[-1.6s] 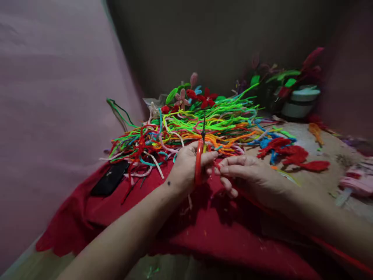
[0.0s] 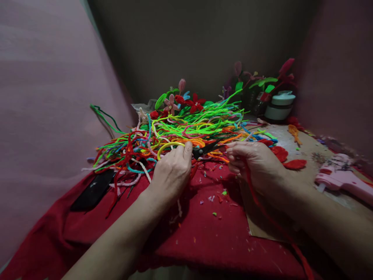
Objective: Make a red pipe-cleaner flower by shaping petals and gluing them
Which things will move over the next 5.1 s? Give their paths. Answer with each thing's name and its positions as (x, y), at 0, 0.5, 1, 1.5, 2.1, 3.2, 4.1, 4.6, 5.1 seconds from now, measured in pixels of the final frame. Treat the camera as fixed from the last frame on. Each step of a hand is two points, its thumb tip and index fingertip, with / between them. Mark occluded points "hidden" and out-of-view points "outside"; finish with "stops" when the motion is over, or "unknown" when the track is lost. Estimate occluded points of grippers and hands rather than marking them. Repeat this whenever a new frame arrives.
scissors with red and yellow handles: (195, 153) (197, 157) (197, 158) (197, 158) (183, 148) (170, 141) (164, 155) stops
red pipe cleaner: (258, 202) (261, 201) (261, 202) (261, 201) (236, 192) (209, 182) (243, 204) (250, 210) (241, 207)
left hand: (185, 158)/(190, 144) (186, 164)/(192, 152) (184, 164)/(191, 151) (183, 167)/(192, 155) (206, 156)/(199, 145) (192, 150)/(181, 134) (224, 147)/(225, 156) (212, 143)/(215, 149) (212, 144)/(206, 147)
right hand: (230, 156)/(237, 157) (230, 156)/(241, 157) (231, 156)/(243, 157) (230, 155)/(238, 155) (211, 169)/(208, 166) (205, 185)/(212, 185) (218, 156)/(224, 161) (218, 161)/(214, 163) (210, 167)/(217, 172)

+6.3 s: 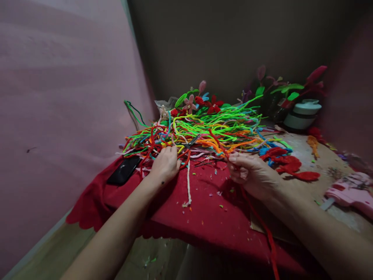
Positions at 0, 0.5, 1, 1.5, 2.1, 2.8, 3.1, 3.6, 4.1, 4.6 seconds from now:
scissors with red and yellow handles: (184, 150) (183, 151) (187, 157) (195, 161) (196, 165) (194, 166) (194, 167) (194, 168) (192, 166) (183, 158)
red pipe cleaner: (247, 198) (247, 195) (247, 192) (249, 197) (248, 198) (259, 189) (259, 191) (260, 190) (261, 188) (246, 184)
left hand: (178, 160)/(178, 155) (176, 159)/(173, 156) (172, 169)/(180, 158) (180, 170)/(187, 164) (179, 172)/(186, 173) (178, 175)/(185, 179) (176, 175)/(182, 178) (174, 176)/(182, 180) (174, 173)/(181, 175) (217, 154)/(217, 155)
right hand: (228, 160)/(234, 162) (230, 158)/(233, 160) (234, 154)/(241, 159) (230, 157)/(240, 161) (229, 160)/(241, 166) (230, 163)/(229, 166) (228, 164)/(228, 165) (229, 163)/(228, 164) (231, 157)/(232, 160) (234, 151)/(236, 155)

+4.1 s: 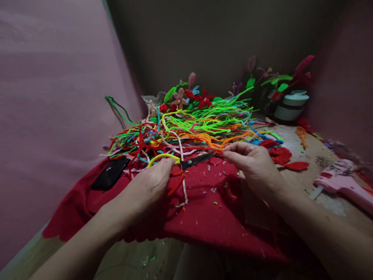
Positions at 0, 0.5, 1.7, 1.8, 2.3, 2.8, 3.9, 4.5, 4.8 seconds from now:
scissors with red and yellow handles: (183, 164) (166, 154) stops
red pipe cleaner: (254, 183) (239, 180) (196, 152) (196, 154) (204, 132) (217, 143) (222, 170) (219, 150) (220, 145)
left hand: (164, 173)/(172, 174) (208, 151)/(209, 151) (167, 113)/(164, 115) (165, 113)/(163, 115) (173, 120)/(172, 117) (175, 119)/(175, 116) (192, 126)/(195, 125) (218, 135)/(220, 141) (225, 141)/(224, 150)
right hand: (223, 153)/(225, 155) (226, 146)/(228, 150) (211, 170)/(212, 177) (210, 173)/(212, 180) (251, 130)/(233, 126) (218, 155)/(215, 142) (215, 160)/(205, 159) (218, 152)/(217, 159) (216, 155)/(219, 162)

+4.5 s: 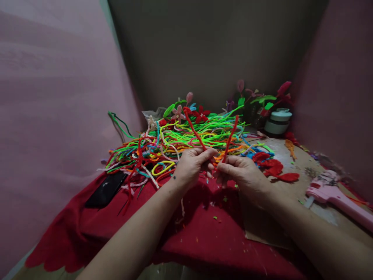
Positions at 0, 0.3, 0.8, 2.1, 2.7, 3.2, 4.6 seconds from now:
red pipe cleaner: (217, 163) (218, 159) (216, 153) (208, 147) (206, 149) (213, 160) (214, 156)
left hand: (216, 150)/(218, 155) (222, 155)/(222, 163) (224, 162)/(226, 165) (218, 154)/(215, 159) (216, 151)/(210, 155) (221, 155)/(213, 161) (223, 155)/(215, 163)
right hand: (216, 165)/(216, 172) (214, 169)/(217, 176) (214, 171)/(214, 176) (219, 167)/(219, 165) (217, 169)/(220, 172) stops

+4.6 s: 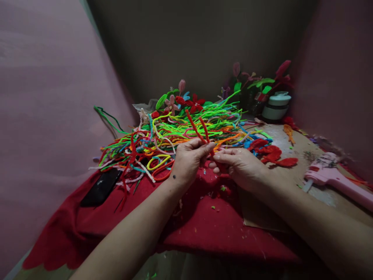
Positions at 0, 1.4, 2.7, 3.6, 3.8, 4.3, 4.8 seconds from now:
red pipe cleaner: (209, 145) (224, 147) (214, 150) (211, 149) (212, 156) (214, 160) (213, 168)
left hand: (218, 144)/(210, 153) (215, 158)/(210, 161) (217, 157)/(212, 162) (207, 154)/(205, 159) (209, 155)/(206, 161) (213, 152)/(211, 159) (217, 154)/(211, 157)
right hand: (214, 158)/(214, 160) (215, 161)/(218, 167) (218, 161)/(217, 168) (223, 148)/(214, 144) (217, 153)/(211, 156) (216, 161)/(218, 166) (214, 159)/(214, 164)

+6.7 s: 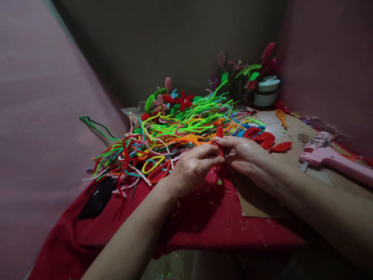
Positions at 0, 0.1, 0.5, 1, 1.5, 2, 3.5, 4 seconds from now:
red pipe cleaner: (220, 142) (220, 142) (213, 143) (212, 141) (210, 146) (208, 147) (214, 141) (213, 142)
left hand: (216, 163)/(227, 164) (217, 161)/(227, 162) (211, 150)/(215, 150) (207, 151)/(208, 150) (204, 157)/(206, 160) (202, 157)/(203, 159) (207, 153)/(212, 147) (212, 150)/(203, 138)
right hand: (215, 141)/(217, 142) (214, 141)/(216, 144) (213, 147)/(219, 149) (208, 150)/(206, 146) (212, 158)/(206, 159) (205, 155)/(207, 159) (209, 148)/(214, 152) (208, 148)/(211, 152)

